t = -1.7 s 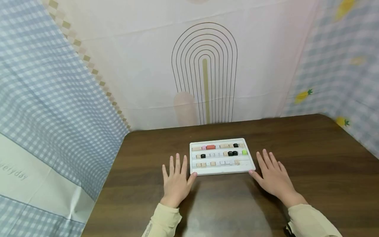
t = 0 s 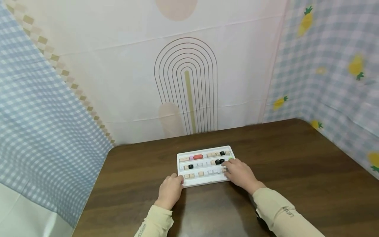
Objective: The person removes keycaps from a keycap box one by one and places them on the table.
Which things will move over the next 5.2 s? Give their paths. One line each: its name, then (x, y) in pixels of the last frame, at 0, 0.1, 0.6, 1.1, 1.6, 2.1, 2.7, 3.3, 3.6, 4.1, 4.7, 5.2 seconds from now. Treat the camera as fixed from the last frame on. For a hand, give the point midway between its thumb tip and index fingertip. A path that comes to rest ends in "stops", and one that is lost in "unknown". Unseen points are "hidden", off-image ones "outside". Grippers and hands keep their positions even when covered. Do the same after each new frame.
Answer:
peach keycap: (224, 170) (224, 169) (228, 166) (249, 166) (250, 166) stops
white keycap: (220, 171) (220, 171) (220, 171) (220, 171) (220, 171) (220, 171) (218, 170) (225, 163) (238, 160) (258, 166) stops
right hand: (225, 169) (225, 170) (230, 166) (249, 167) (250, 163) (226, 168) (221, 169) (226, 163) (239, 160) (258, 167) (257, 167) (232, 164)

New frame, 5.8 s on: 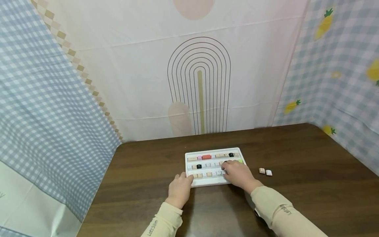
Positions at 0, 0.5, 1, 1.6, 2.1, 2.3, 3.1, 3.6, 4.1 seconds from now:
white keycap: (223, 172) (223, 173) (229, 168) (261, 160) (276, 172) stops
right hand: (224, 171) (225, 171) (229, 167) (261, 161) (276, 172) (276, 172) (257, 165) (226, 171) (220, 172)

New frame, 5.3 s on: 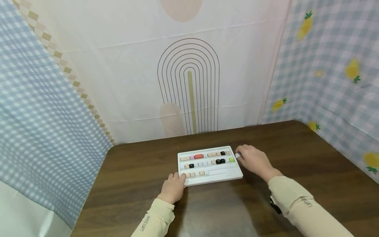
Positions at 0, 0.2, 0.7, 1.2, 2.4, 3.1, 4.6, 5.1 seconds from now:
white keycap: (237, 155) (251, 157) (273, 167) stops
white keycap: (207, 172) (207, 172) (207, 172) (207, 172) (207, 172) (205, 172) (235, 155) (246, 162)
right hand: (238, 156) (252, 157) (273, 167) (272, 169) (228, 163) (208, 171) (236, 155) (247, 163)

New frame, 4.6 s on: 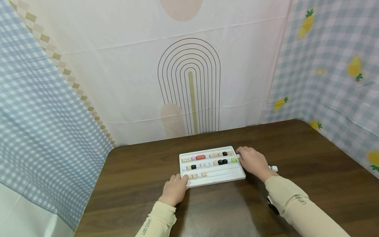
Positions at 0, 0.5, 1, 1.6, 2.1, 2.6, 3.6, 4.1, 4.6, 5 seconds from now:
white keycap: (238, 156) (249, 163) (250, 165) stops
peach keycap: (204, 174) (204, 174) (204, 174) (204, 174) (204, 174) (204, 174) (203, 175) (221, 159) (252, 157) (255, 161)
right hand: (239, 156) (250, 163) (251, 164) (240, 158) (219, 164) (206, 173) (206, 172) (221, 158) (251, 156) (255, 161)

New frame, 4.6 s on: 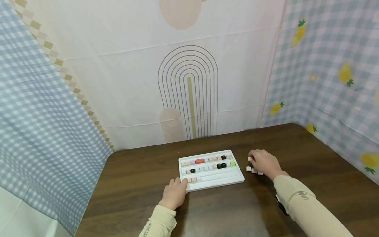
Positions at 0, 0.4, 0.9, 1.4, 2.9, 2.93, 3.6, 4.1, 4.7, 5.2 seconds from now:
white keycap: (198, 179) (198, 179) (198, 179) (198, 179) (198, 178) (198, 179) (212, 165) (239, 157) (259, 165) (259, 165)
right hand: (249, 159) (253, 164) (253, 163) (232, 160) (200, 178) (200, 178) (212, 166) (240, 157) (260, 164) (259, 163)

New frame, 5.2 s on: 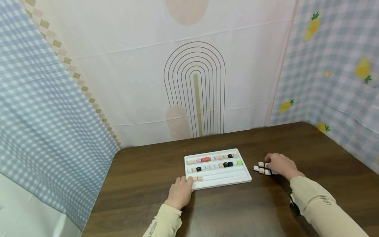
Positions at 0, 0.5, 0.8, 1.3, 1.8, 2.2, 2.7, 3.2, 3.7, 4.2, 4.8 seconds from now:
peach keycap: (200, 178) (200, 178) (200, 178) (200, 178) (199, 178) (199, 178) (222, 161) (269, 156) (273, 165) stops
right hand: (267, 163) (241, 156) (220, 163) (203, 175) (201, 177) (202, 176) (222, 160) (267, 156) (274, 164) (271, 159) (225, 163)

